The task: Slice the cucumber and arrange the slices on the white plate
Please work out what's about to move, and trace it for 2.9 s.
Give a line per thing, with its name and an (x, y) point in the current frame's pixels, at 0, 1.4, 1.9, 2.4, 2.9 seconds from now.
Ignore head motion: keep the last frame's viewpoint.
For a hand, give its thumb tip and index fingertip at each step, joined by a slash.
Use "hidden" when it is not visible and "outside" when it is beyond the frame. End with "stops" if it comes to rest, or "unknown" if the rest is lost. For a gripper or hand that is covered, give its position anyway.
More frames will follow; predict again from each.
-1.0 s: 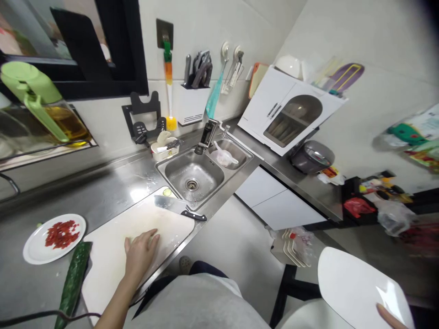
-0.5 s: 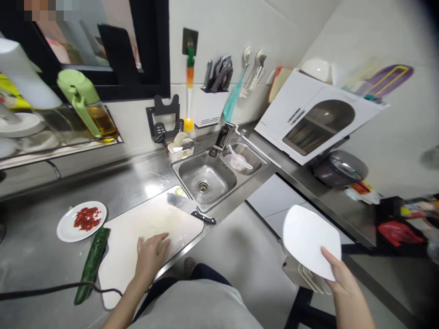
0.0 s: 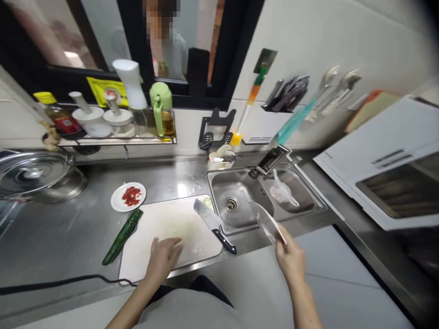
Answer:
white square plate: (268, 223) (183, 185) stops
left hand: (180, 245)/(181, 241) (172, 243)/(173, 239) (171, 244)/(173, 240) stops
right hand: (278, 237)/(277, 226) (190, 182)/(192, 179) (190, 183)/(193, 180) (190, 185)/(196, 182) (190, 186)/(197, 183)

